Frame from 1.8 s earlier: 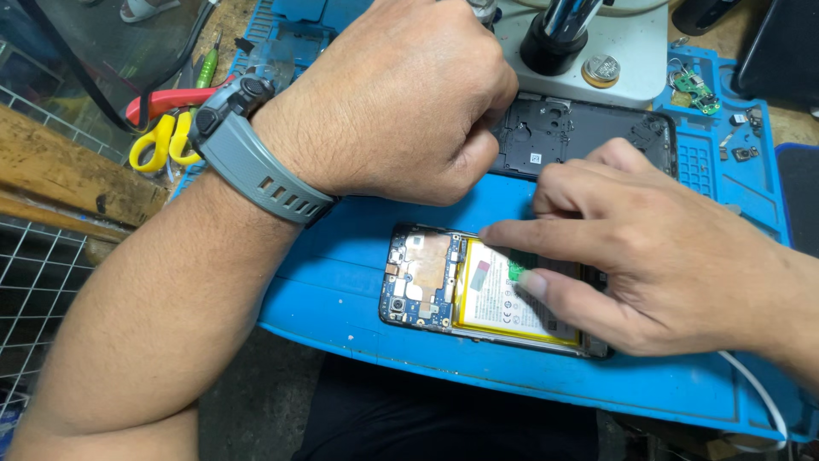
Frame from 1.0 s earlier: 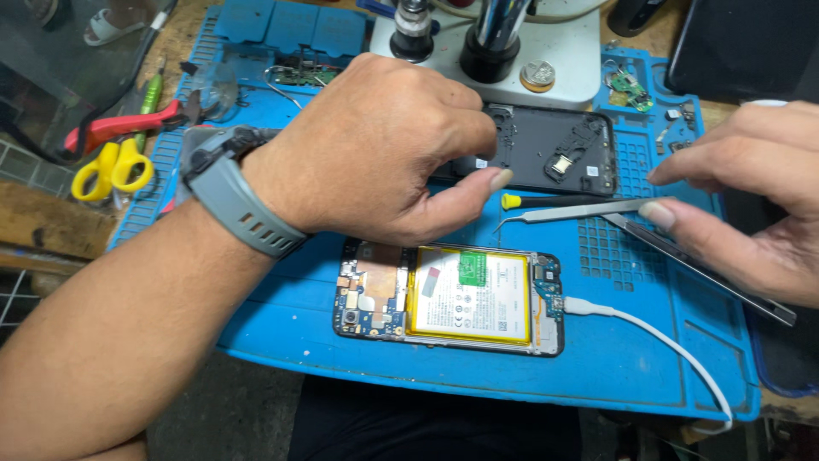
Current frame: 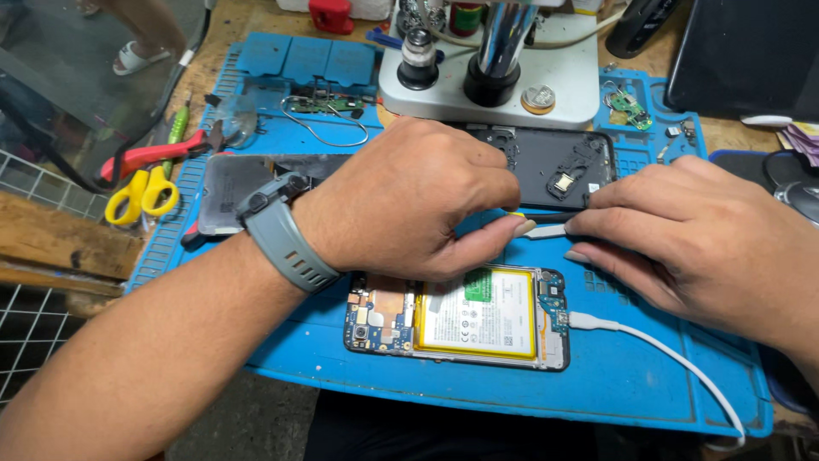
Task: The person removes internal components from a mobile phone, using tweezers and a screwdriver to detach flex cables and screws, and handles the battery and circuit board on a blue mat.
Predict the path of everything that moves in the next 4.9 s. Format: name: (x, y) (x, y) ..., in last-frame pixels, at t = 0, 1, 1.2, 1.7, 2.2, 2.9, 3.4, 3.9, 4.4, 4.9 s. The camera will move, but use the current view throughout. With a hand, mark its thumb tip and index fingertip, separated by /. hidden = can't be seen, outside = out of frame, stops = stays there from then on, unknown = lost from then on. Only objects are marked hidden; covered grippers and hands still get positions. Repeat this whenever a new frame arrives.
curved metal tweezers: (555, 230) (553, 224) (561, 234) (589, 208) (576, 189) (600, 183) (597, 232) (590, 237) (598, 219) (598, 219)
left hand: (517, 230)/(492, 211) (515, 216)/(490, 201) (514, 215)/(490, 200) (509, 202)/(493, 191) (512, 206)/(497, 192) (509, 203)/(491, 192) (515, 357)/(481, 258) (514, 364)/(480, 264) (526, 363)/(488, 265) (532, 380)/(517, 285)
right hand: (582, 260)/(581, 226) (567, 251)/(579, 214) (569, 253)/(589, 221) (589, 229)/(614, 195) (603, 213)/(584, 172) (634, 178)/(625, 161) (626, 229)/(611, 218) (606, 247)/(593, 230) (613, 226)/(611, 201) (613, 230)/(617, 206)

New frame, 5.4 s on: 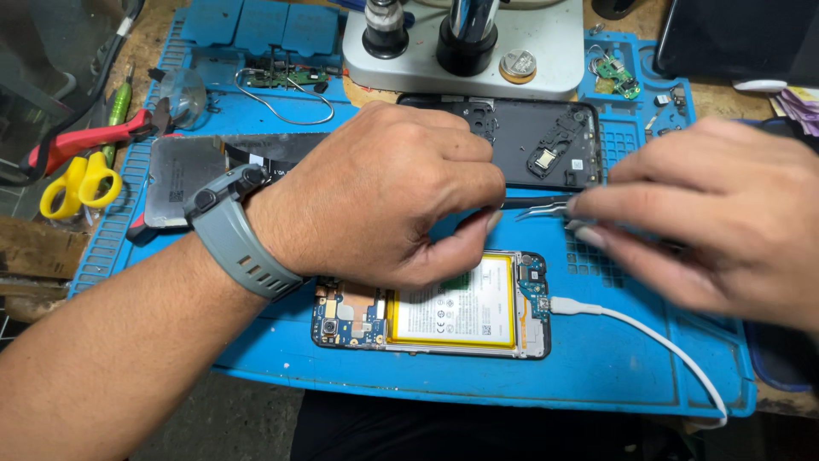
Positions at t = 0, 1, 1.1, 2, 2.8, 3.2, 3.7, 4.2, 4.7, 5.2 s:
curved metal tweezers: (558, 207) (611, 207) stops
black phone speaker module: (555, 147) (555, 147) (555, 147) (555, 147) (555, 147) (547, 143) (562, 110) (560, 107) (558, 124) (600, 48)
left hand: (489, 228)/(466, 212) (468, 177)/(448, 166) (468, 165)/(438, 154) (474, 170)/(439, 160) (478, 168)/(458, 150) (494, 138)/(481, 121) (531, 158)/(541, 72) (548, 123)/(543, 116) (534, 80)/(546, 124) (542, 62)/(552, 65)
right hand: (593, 242)/(581, 209) (627, 232)/(590, 191) (686, 148)/(667, 95) (675, 389)/(648, 369) (622, 110)/(631, 82) (597, 150)/(549, 129) (605, 107)/(586, 91) (598, 100)/(592, 71) (611, 90)/(645, 64) (685, 63)/(727, 15)

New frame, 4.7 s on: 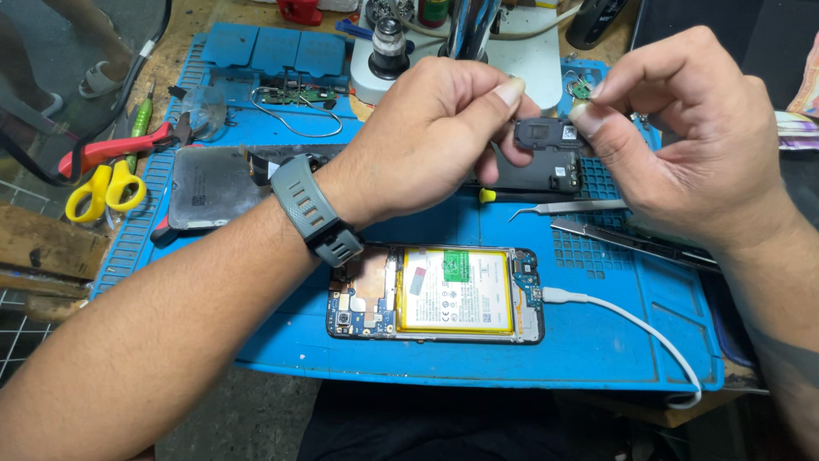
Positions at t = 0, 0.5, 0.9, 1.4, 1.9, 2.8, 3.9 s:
black phone speaker module: (548, 133) (579, 71) (581, 44) (587, 31) (600, 120) (560, 126) (528, 99)
green toothbrush: (673, 238) (673, 238) (708, 251) (706, 203) (706, 84) (724, 71) (593, 99)
left hand: (525, 98)/(535, 136) (532, 84)/(539, 87) (528, 71)/(533, 41) (544, 109)/(517, 96) (562, 164)/(602, 100) (565, 173)/(581, 125) (553, 137)/(549, 91)
right hand: (588, 108)/(615, 86) (646, 85)/(676, 48) (648, 219)/(654, 192) (660, 144)/(677, 137) (617, 119)/(626, 49) (697, 95)/(670, 42) (643, 108)/(609, 83)

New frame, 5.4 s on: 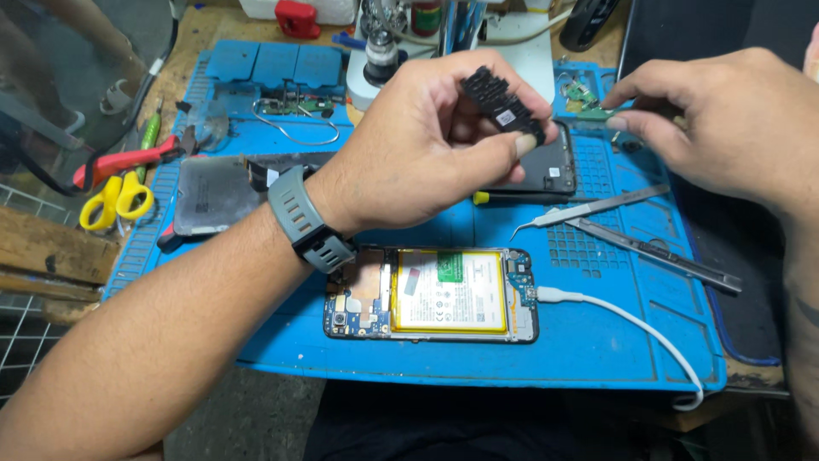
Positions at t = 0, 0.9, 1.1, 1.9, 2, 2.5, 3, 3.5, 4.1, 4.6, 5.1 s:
black phone speaker module: (502, 106) (535, 134) (555, 132) (524, 292) (524, 293) (525, 293) (525, 293) (523, 294) (522, 294) (524, 293) (522, 300)
green toothbrush: (617, 117) hidden hidden (656, 143) stops
left hand: (520, 146)/(542, 115) (540, 184)/(544, 177) (546, 192)/(547, 186) (506, 171)/(526, 160) (504, 174)/(524, 163) (489, 184)/(511, 176) (481, 224)/(499, 222) (479, 244)/(492, 242) (475, 253)/(486, 247) (477, 244)/(477, 236) (475, 289)/(494, 284)
right hand: (623, 127)/(622, 104) (544, 193)/(553, 141) (549, 201)/(576, 135) (544, 354)/(559, 290) (545, 352)/(557, 290) (547, 353)/(534, 280) (549, 351)/(536, 279) (554, 352)/(529, 276) (556, 353)/(529, 263) (564, 327)/(534, 262) (563, 317)/(525, 269)

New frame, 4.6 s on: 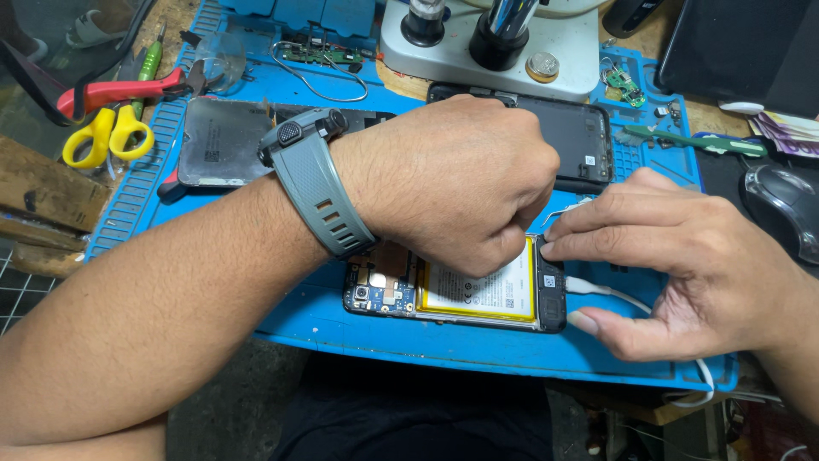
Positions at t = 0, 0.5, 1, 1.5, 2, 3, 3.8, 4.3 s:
black phone speaker module: (550, 282) (553, 289) (552, 300) (551, 301) (551, 302) (554, 291) (549, 282) (549, 282)
left hand: (508, 227)/(505, 219) (509, 274)/(526, 270) (506, 295)/(511, 295) (508, 298)/(525, 304) (504, 299)/(511, 292) (491, 311)/(504, 311) (504, 6)/(506, 36) (507, 2)/(486, 40)
right hand: (584, 319)/(561, 252) (587, 309)/(555, 258) (573, 332)/(559, 265) (575, 333)/(566, 268) (574, 334)/(568, 274) (568, 333)/(552, 234) (740, 132)/(752, 131) (576, 227)/(578, 192)

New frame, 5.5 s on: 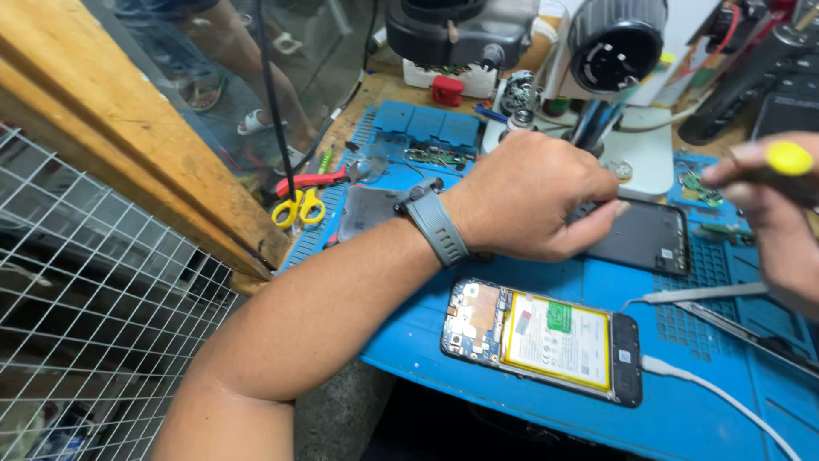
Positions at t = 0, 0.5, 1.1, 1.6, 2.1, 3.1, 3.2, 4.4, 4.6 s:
black screwdriver with yellow cap: (763, 166) (789, 193) (752, 189) (712, 210) (688, 217) (737, 222) (734, 224) (775, 237) (770, 238)
left hand: (615, 214)/(584, 213) (616, 235)/(589, 228) (609, 235)/(597, 225) (605, 237)/(596, 223) (600, 232)/(596, 223) (628, 233)/(622, 222) (632, 235)/(621, 221) (643, 243)/(615, 230) (641, 244)/(616, 231)
right hand: (730, 180)/(737, 166) (744, 199)/(777, 178) (724, 203)/(788, 141) (709, 213)/(754, 172) (695, 217)/(728, 180) (754, 224)/(790, 184) (760, 228)/(797, 186) (759, 255)/outside (759, 259)/outside

